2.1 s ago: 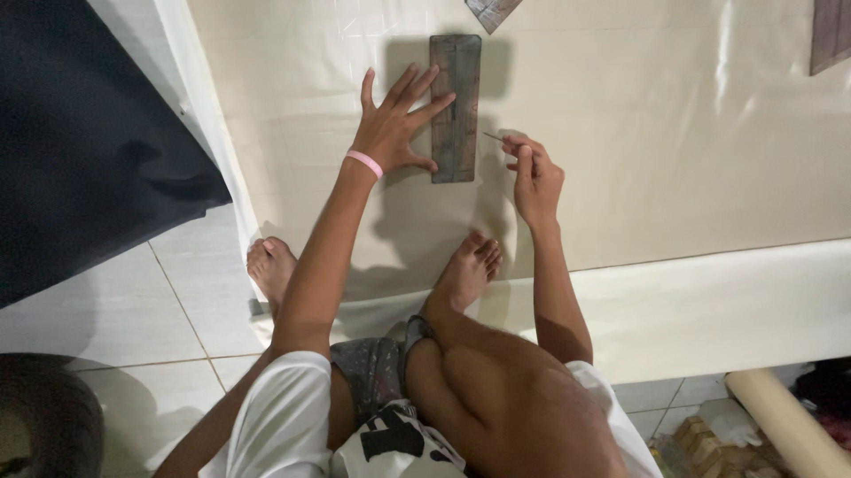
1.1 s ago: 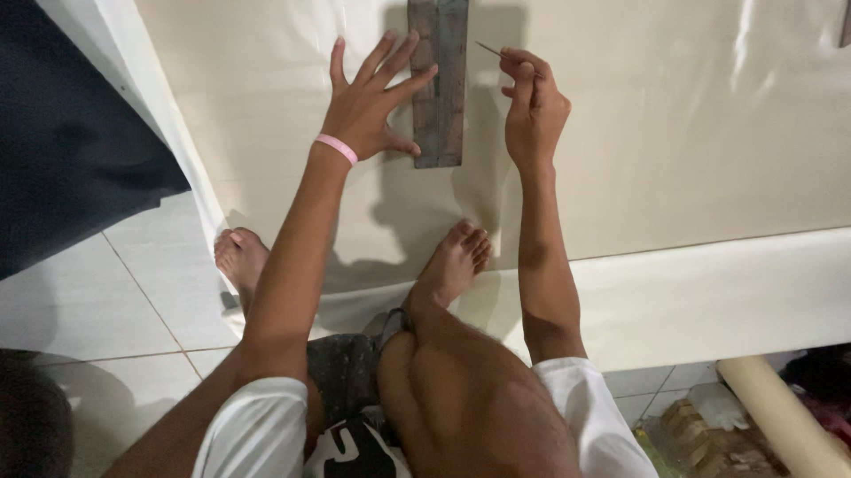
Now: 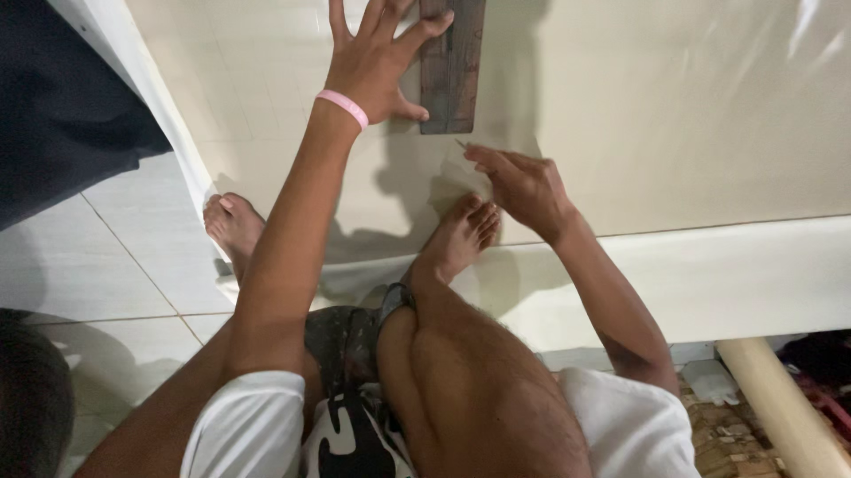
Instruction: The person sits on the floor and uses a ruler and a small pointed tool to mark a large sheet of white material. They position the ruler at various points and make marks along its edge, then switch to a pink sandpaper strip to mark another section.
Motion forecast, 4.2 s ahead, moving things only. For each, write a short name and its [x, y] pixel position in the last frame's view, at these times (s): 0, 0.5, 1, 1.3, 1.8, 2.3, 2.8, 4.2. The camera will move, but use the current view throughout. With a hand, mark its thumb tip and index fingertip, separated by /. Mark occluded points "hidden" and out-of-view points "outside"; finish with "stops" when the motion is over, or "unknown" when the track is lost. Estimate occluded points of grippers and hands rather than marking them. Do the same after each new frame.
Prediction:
dark brick-patterned ruler template: [452, 42] [452, 47] [457, 52] [521, 59] [517, 58] [513, 58] [513, 53] [501, 38]
small pointed metal tool: [467, 147] [495, 131] [525, 114] [545, 102] [560, 106] [554, 107] [557, 88] hidden
left hand: [423, 122]/[444, 20] [422, 120]/[435, 7] [427, 123]/[447, 11] [483, 121]/[524, 21] [482, 116]/[514, 21] [476, 118]/[512, 21] [473, 117]/[515, 15] [465, 130]/[492, 1]
right hand: [488, 169]/[473, 151] [524, 87]/[512, 81] [491, 129]/[475, 118] [580, 117]/[567, 107] [592, 116]/[577, 107] [588, 115]/[571, 110] [587, 102]/[573, 92] [566, 83]/[557, 69]

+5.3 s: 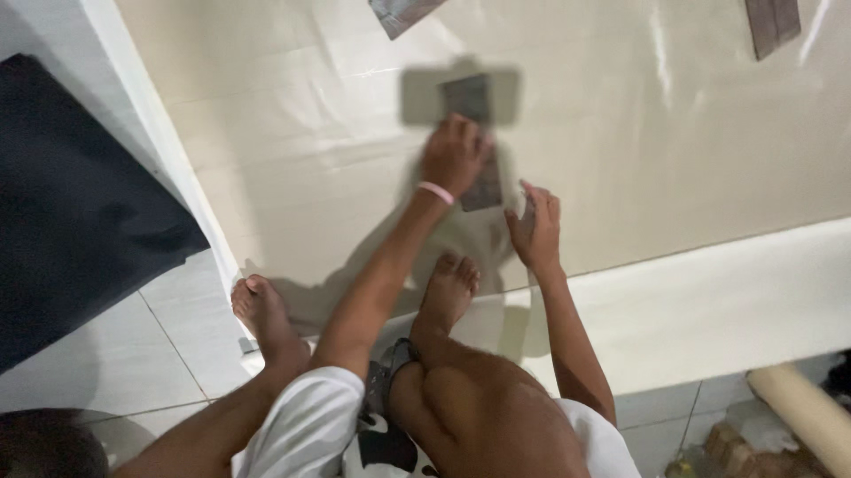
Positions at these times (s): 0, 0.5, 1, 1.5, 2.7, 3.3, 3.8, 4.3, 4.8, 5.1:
dark brick-patterned ruler template: [475, 141] [493, 135] [500, 129] [501, 128] [503, 129] [492, 128] [484, 133] [493, 129] [489, 126] [494, 133]
small pointed metal tool: hidden hidden hidden hidden hidden hidden [516, 85] [509, 214] [529, 175] hidden
left hand: [486, 141]/[471, 128] [470, 179]/[464, 115] [473, 185]/[473, 112] [475, 185]/[474, 111] [475, 187]/[475, 114] [473, 191]/[475, 117] [463, 196]/[494, 113] [470, 194]/[499, 111] [472, 191]/[491, 103] [475, 193]/[477, 115]
right hand: [514, 213]/[526, 188] [494, 203]/[515, 158] [495, 200]/[517, 154] [494, 200]/[516, 155] [492, 200]/[516, 157] [501, 187]/[524, 153] [537, 98]/[527, 83] [525, 225]/[515, 212] [547, 183]/[538, 179] [517, 133]/[509, 105]

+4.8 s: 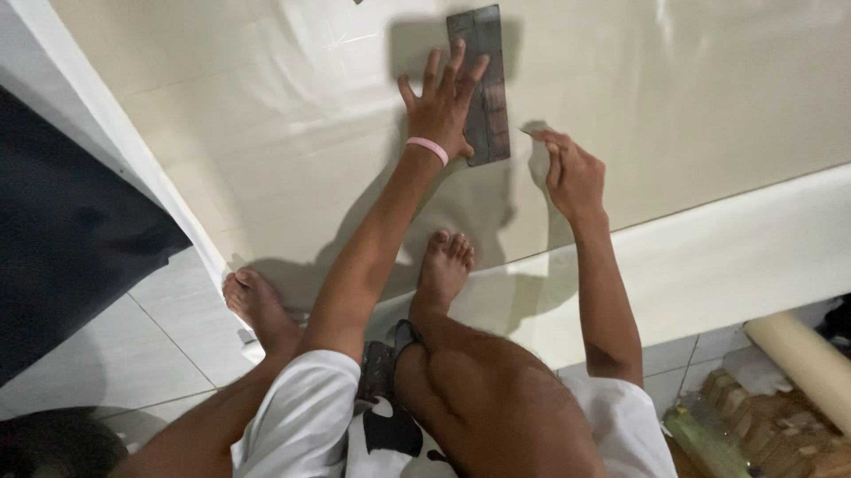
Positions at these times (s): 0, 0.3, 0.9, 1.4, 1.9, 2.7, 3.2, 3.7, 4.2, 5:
dark brick-patterned ruler template: [480, 85] [486, 91] [475, 92] [475, 92] [458, 100] [506, 61] [510, 58] [507, 56] [493, 69] [494, 63]
left hand: [471, 157]/[481, 57] [474, 159]/[468, 73] [291, 215]/[274, 206] [301, 208]/[284, 198] [437, 161]/[412, 100] [482, 140]/[476, 57] [483, 142]/[476, 56] [482, 142]/[474, 54] [476, 142]/[472, 67] [476, 139]/[500, 49]
right hand: [551, 140]/[541, 136] [513, 88]/[500, 57] [496, 173]/[490, 172] [397, 218]/[388, 191] [480, 171]/[501, 131] [512, 152]/[526, 102] [512, 152]/[526, 103] [509, 152]/[524, 103] [567, 102]/[571, 89] [533, 149]/[521, 123]

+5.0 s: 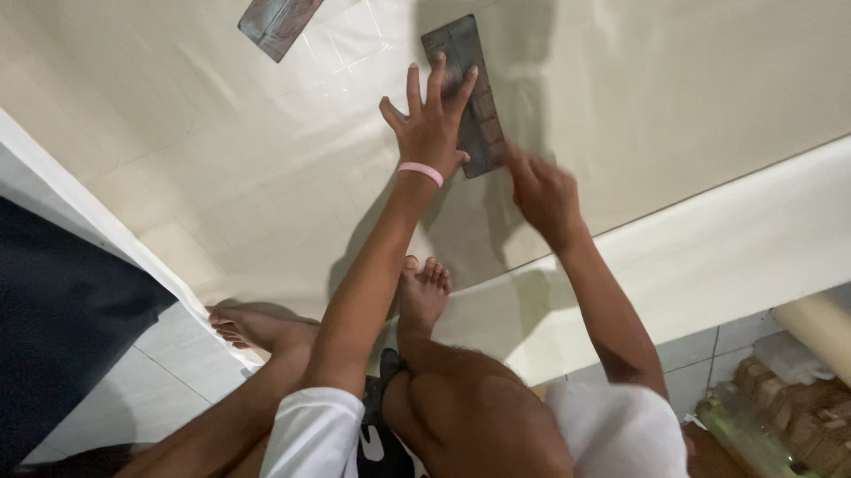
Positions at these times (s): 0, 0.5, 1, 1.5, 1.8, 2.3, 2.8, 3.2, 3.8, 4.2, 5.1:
dark brick-patterned ruler template: [467, 96] [473, 94] [472, 96] [513, 78] stops
small pointed metal tool: hidden [508, 171] [519, 164] [531, 157] [543, 169] [548, 164] [551, 161] [553, 159] [561, 152] [552, 24] [553, 10]
left hand: [466, 162]/[475, 70] [472, 163]/[456, 64] [472, 165]/[449, 67] [502, 151]/[512, 76] [504, 152]/[517, 78] [506, 152]/[517, 78] [506, 155]/[518, 78] [507, 153]/[518, 78] [509, 150]/[522, 74] [507, 148]/[521, 52] [511, 148]/[525, 50]
right hand: [526, 168]/[509, 145] [532, 179]/[520, 175] [500, 137]/[485, 113] [548, 164]/[536, 157] [569, 175]/[555, 169] [575, 172]/[561, 167] [579, 168]/[564, 164] [577, 164]/[563, 161] [584, 156]/[568, 150] [570, 42]/[562, 29] [573, 20]/[566, 8]

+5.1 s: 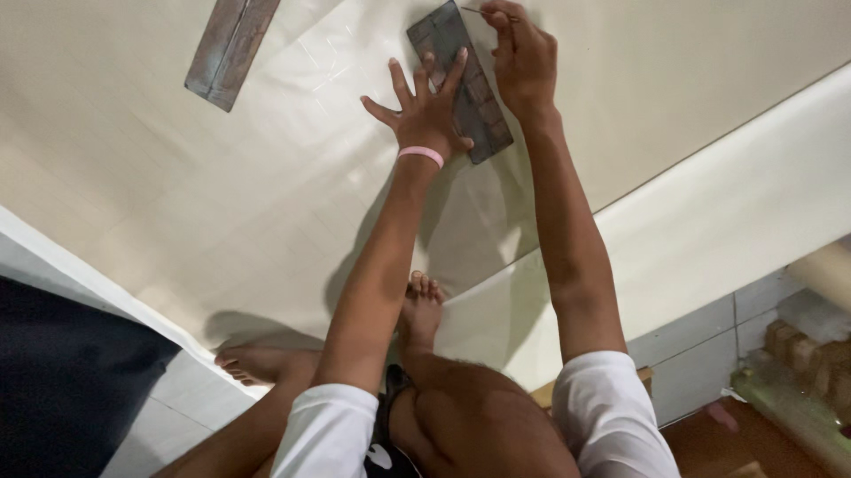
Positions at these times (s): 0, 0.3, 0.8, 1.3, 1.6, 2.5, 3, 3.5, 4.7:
dark brick-patterned ruler template: [461, 82] [460, 82] [461, 83] [457, 86] [456, 83] [97, 362] stops
small pointed metal tool: [477, 11] [488, 75] [503, 160] [511, 158] [516, 157] hidden hidden hidden hidden
pink sandpaper strip: hidden hidden hidden hidden hidden hidden [301, 195] [458, 214] [464, 184]
left hand: [470, 152]/[462, 54] [471, 151]/[461, 54] [471, 151]/[460, 56] [469, 153]/[429, 57] [468, 153]/[457, 71] outside [367, 209]/[337, 202] [422, 270]/[379, 260] [488, 233]/[467, 204]
right hand: [499, 17]/[490, 7] [520, 126]/[504, 104] [537, 168]/[514, 162] [472, 93]/[459, 72] [541, 167]/[529, 166] [602, 191]/[609, 187] [550, 242]/[561, 225] [565, 335]/[565, 316] [588, 321]/[593, 301]

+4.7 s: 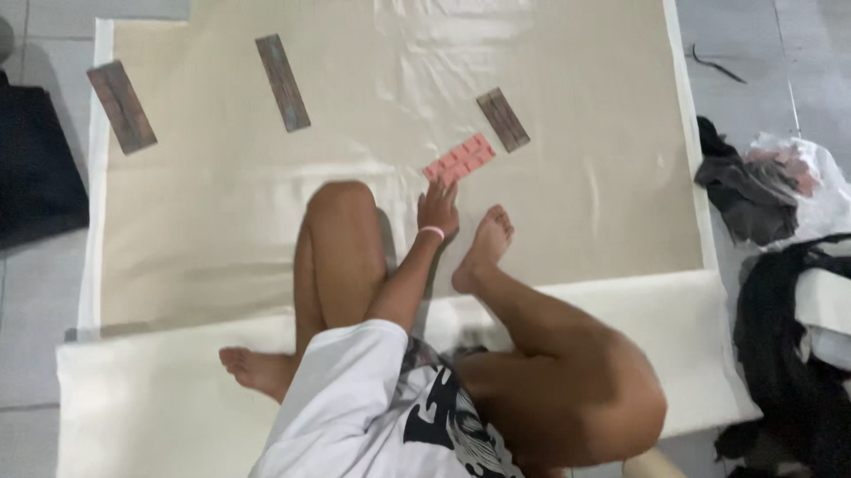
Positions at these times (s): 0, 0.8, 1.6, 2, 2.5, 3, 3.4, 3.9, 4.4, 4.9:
pink sandpaper strip: [459, 159] [430, 172] [441, 179] [441, 179] [445, 167] [444, 159] stops
left hand: [454, 206]/[452, 178] [446, 212]/[447, 199] [355, 64]/[347, 22] [396, 81]/[399, 43] [420, 182]/[406, 151] [431, 193]/[425, 153] stops
right hand: [489, 322]/[497, 309] [486, 223]/[494, 210] [465, 202]/[471, 185] [465, 204]/[471, 186] [459, 201]/[464, 171] stops

